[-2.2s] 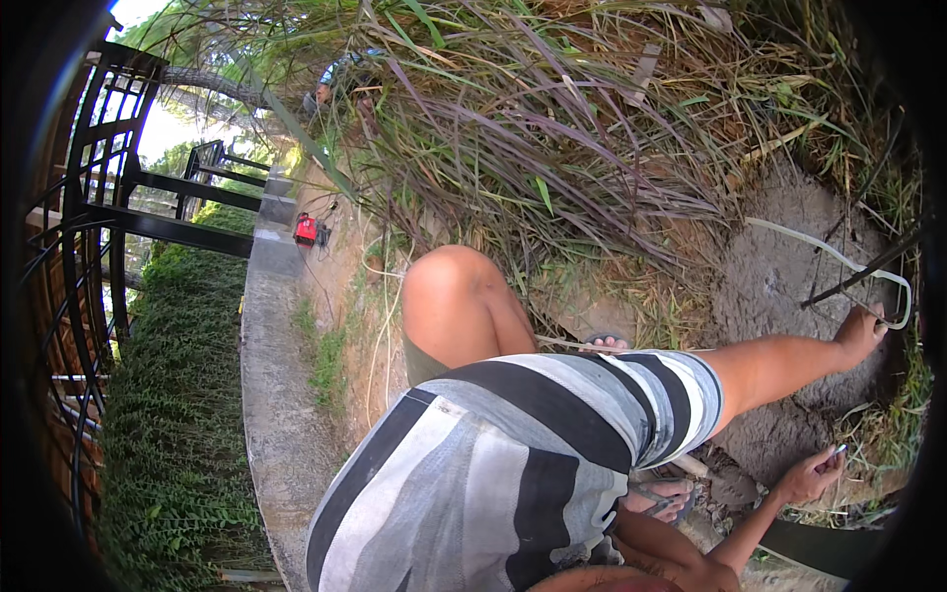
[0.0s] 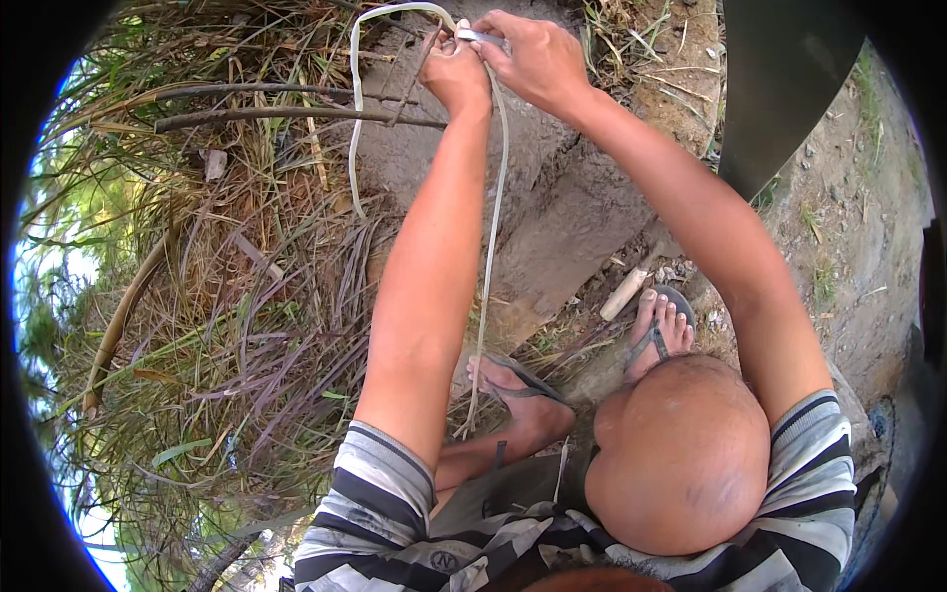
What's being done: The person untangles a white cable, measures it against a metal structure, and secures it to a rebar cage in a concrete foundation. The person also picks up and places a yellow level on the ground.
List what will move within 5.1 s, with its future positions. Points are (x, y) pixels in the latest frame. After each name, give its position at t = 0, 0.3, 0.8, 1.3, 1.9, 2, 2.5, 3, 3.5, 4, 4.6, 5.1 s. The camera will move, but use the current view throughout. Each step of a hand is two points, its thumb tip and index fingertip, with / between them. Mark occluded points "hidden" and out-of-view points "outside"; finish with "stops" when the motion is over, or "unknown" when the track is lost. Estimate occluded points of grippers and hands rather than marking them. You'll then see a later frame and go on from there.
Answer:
long translucent white tube: (438, 13) (450, 23) (439, 21) (436, 21) (436, 21) (435, 20) (439, 18) (437, 20) (439, 21) (460, 31) (459, 75) (449, 278)
small white chalk stick: (469, 34) (471, 29) (465, 31) (457, 35) (459, 32) (456, 32) (462, 31) (458, 34) (458, 36) (504, 36) (496, 71) (492, 242)
left hand: (466, 28)/(449, 28) (470, 30)/(461, 27) (467, 30)/(457, 28) (462, 30)/(453, 26) (466, 28)/(456, 26) (463, 28)/(454, 26) (465, 28)/(460, 25) (464, 28)/(462, 26) (465, 31)/(462, 30) (460, 42)/(447, 36) (405, 47)/(448, 33) (371, 199)/(392, 201)
right hand: (487, 42)/(489, 30) (480, 26)/(485, 16) (472, 29)/(470, 23) (473, 29)/(469, 26) (479, 32)/(467, 27) (479, 32)/(467, 27) (481, 30)/(472, 26) (474, 30)/(467, 27) (475, 32)/(469, 29) (519, 42)/(514, 35) (510, 81)/(497, 81) (508, 242)/(496, 230)

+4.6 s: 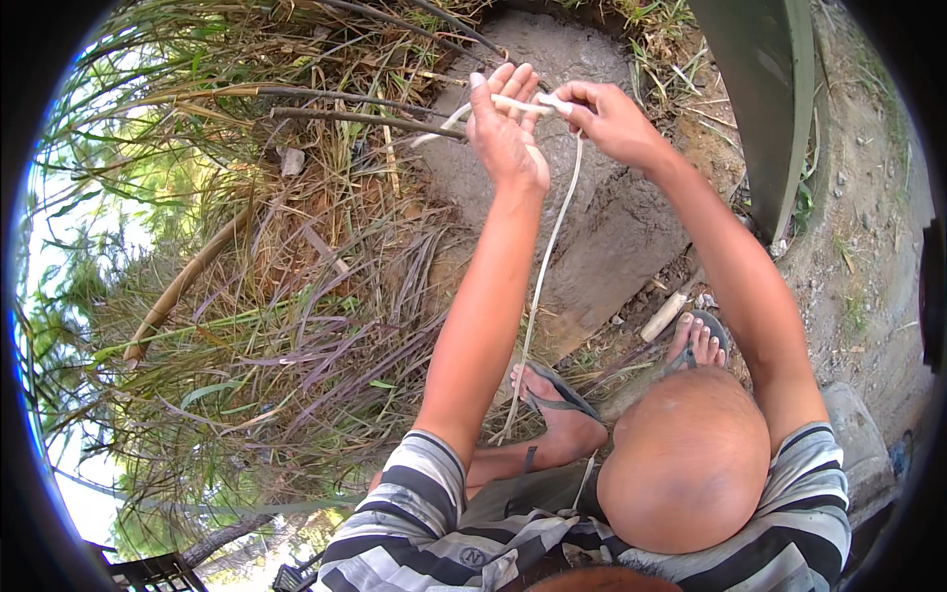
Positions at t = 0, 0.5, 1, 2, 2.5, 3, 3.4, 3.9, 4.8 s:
long translucent white tube: (518, 105) (501, 277) (421, 386) (499, 305) (505, 278) (523, 284) (518, 285) stops
small white chalk stick: (550, 102) (541, 251) (530, 298) (572, 176) (533, 76) (514, 60) stops
left hand: (472, 78)/(509, 67) (440, 203)/(458, 207) (234, 331)/(244, 307) (216, 181)/(233, 167) (201, 320)/(235, 315) (313, 304)/(363, 300) (314, 296)/(364, 292) stops
right hand: (562, 112)/(552, 111) (555, 251)/(545, 241) (543, 305)/(538, 290) (579, 189)/(586, 192) (531, 82)/(534, 73) (515, 75)/(519, 71) stops

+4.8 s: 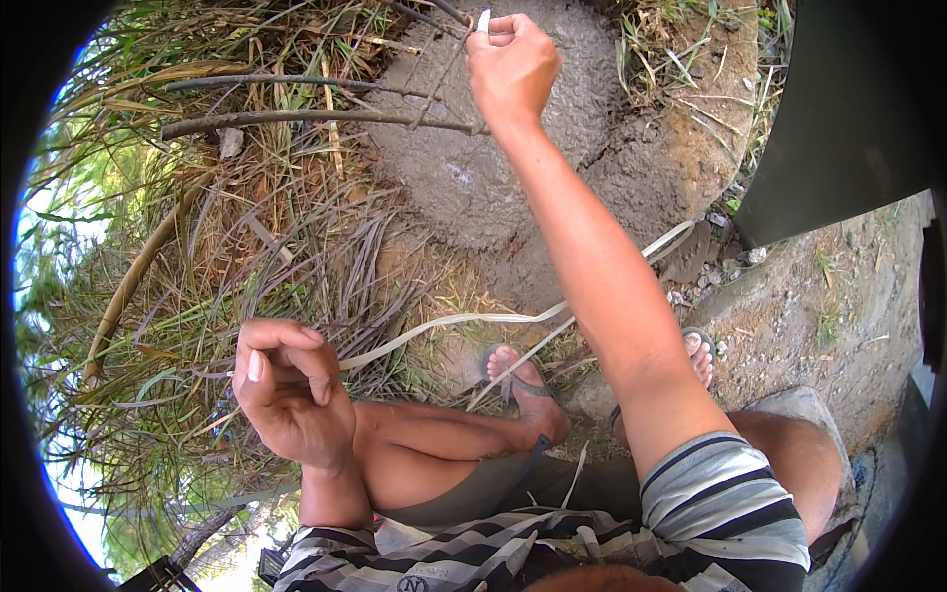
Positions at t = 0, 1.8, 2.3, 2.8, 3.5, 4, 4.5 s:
long translucent white tube: (473, 317) hidden (484, 316) (487, 315) (491, 313) stops
small white chalk stick: (484, 22) (484, 36) stops

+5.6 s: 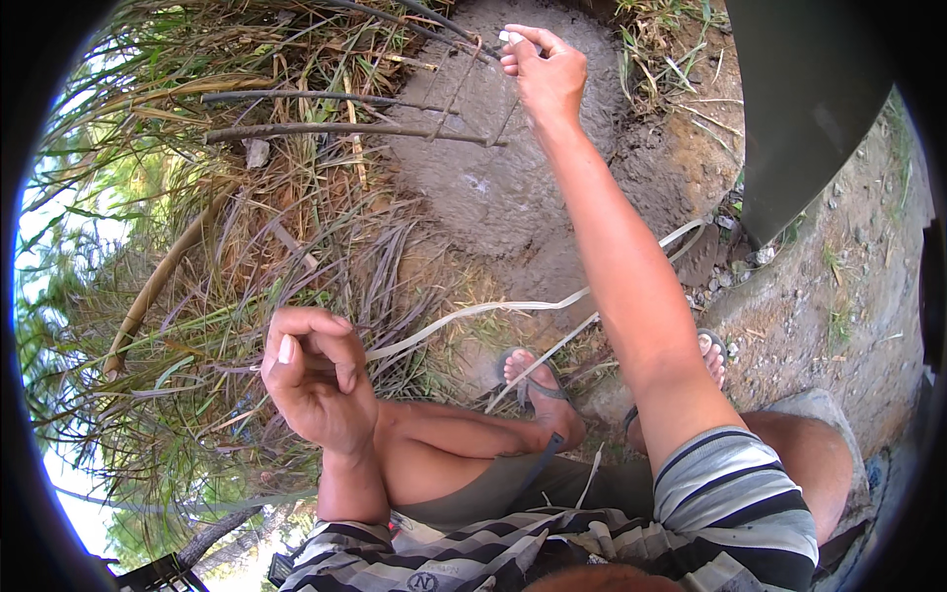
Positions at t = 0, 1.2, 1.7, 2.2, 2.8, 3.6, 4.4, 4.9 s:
long translucent white tube: (496, 305) (435, 353) (440, 348) (438, 349) (392, 359) (387, 458) outside outside
small white chalk stick: (509, 37) (501, 45) (503, 45) (501, 48) (511, 36) (578, 161) outside outside
left hand: (275, 343)/(327, 328) (260, 401)/(299, 387) (260, 396)/(300, 381) (261, 396)/(299, 380) (264, 393)/(312, 373) (471, 400)/(490, 392) outside/(381, 591) outside
right hand: (519, 41)/(509, 31) (505, 47)/(501, 38) (505, 46)/(501, 36) (505, 48)/(501, 38) (515, 37)/(515, 26) (586, 164)/(584, 160) outside outside

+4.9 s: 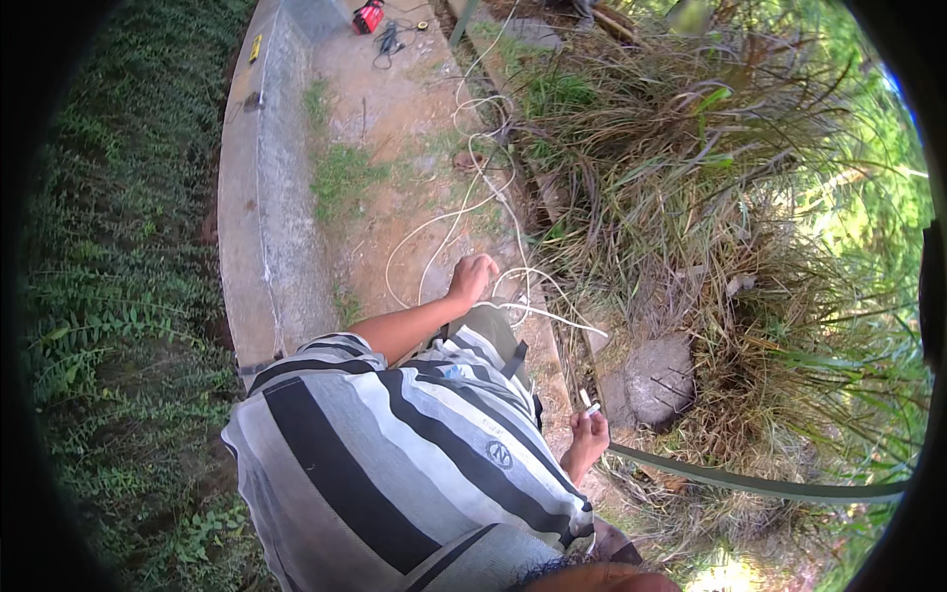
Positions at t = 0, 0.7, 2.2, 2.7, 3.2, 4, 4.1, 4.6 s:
long translucent white tube: (503, 303) (383, 125) outside outside (313, 61) (343, 17) (336, 6) outside
small white chalk stick: (590, 410) (557, 226) (474, 15) outside outside outside outside hidden
yellow spirit level: (256, 47) (256, 47) (256, 47) (256, 47) (256, 47) (282, 14) outside outside
left hand: (486, 258)/(495, 272) (310, 141)/(324, 137) outside outside (260, 72)/(256, 78) (289, 24)/(286, 34) (298, 4)/(298, 11) outside
right hand: (589, 413)/(591, 410) (553, 230)/(555, 233) (469, 15)/(470, 18) outside outside outside outside outside

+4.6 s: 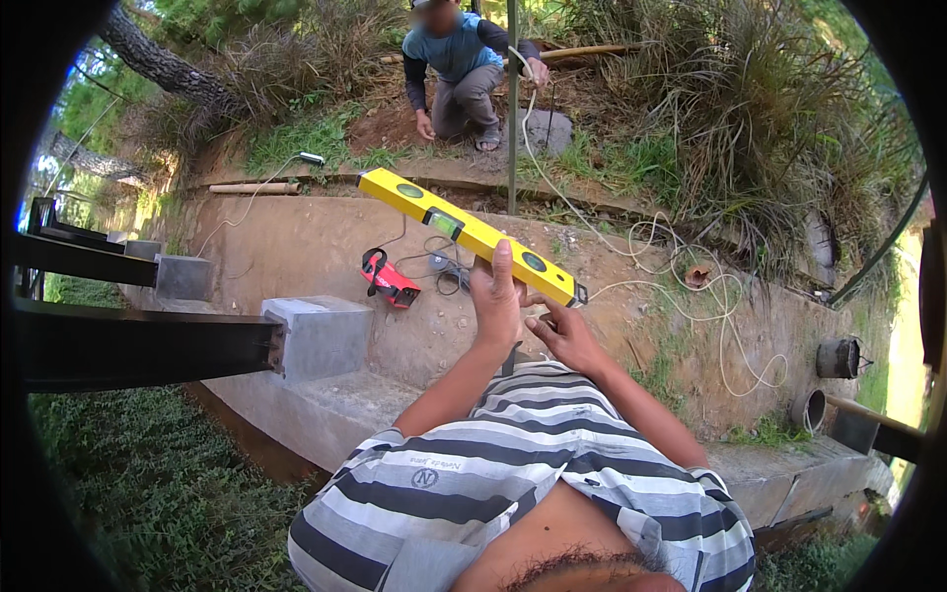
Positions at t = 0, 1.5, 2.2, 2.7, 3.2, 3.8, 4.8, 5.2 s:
long translucent white tube: (636, 284) (639, 172) (580, 202) (513, 317) (523, 312) (543, 386) (426, 479) (476, 444)
yellow spirit level: (468, 232) (524, 74) (520, 182) (403, 348) (375, 456) stops
left hand: (498, 244)/(509, 250) (549, 91)/(541, 91) (558, 220)/(555, 220) (430, 360)/(420, 366) (381, 451)/(380, 467) (449, 410)/(459, 415) (321, 471)/(317, 449) (357, 398)/(363, 394)
right hand: (531, 322)/(530, 308) (721, 211)/(718, 229) (557, 239)/(567, 251) (509, 329)/(524, 337) (530, 288)/(534, 299) (532, 393)/(535, 393) (486, 473)/(487, 472) (559, 462)/(551, 461)

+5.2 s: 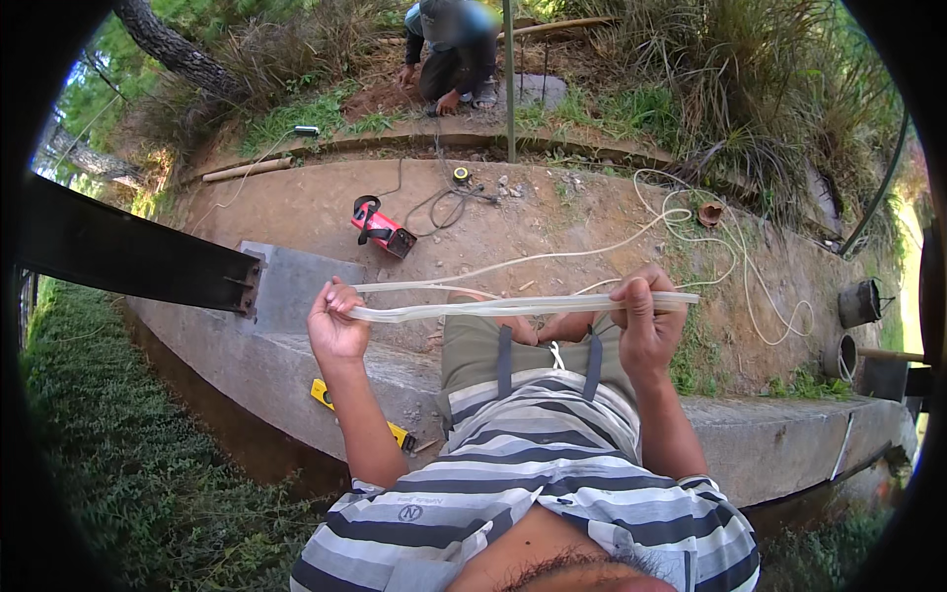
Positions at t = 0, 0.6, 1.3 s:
long translucent white tube: (496, 306) (576, 344) (534, 359)
left hand: (326, 282)/(334, 274) (542, 310)/(538, 299) (525, 331)/(509, 308)
right hand: (640, 279)/(623, 296) (617, 283)/(627, 288) (545, 373)/(550, 381)

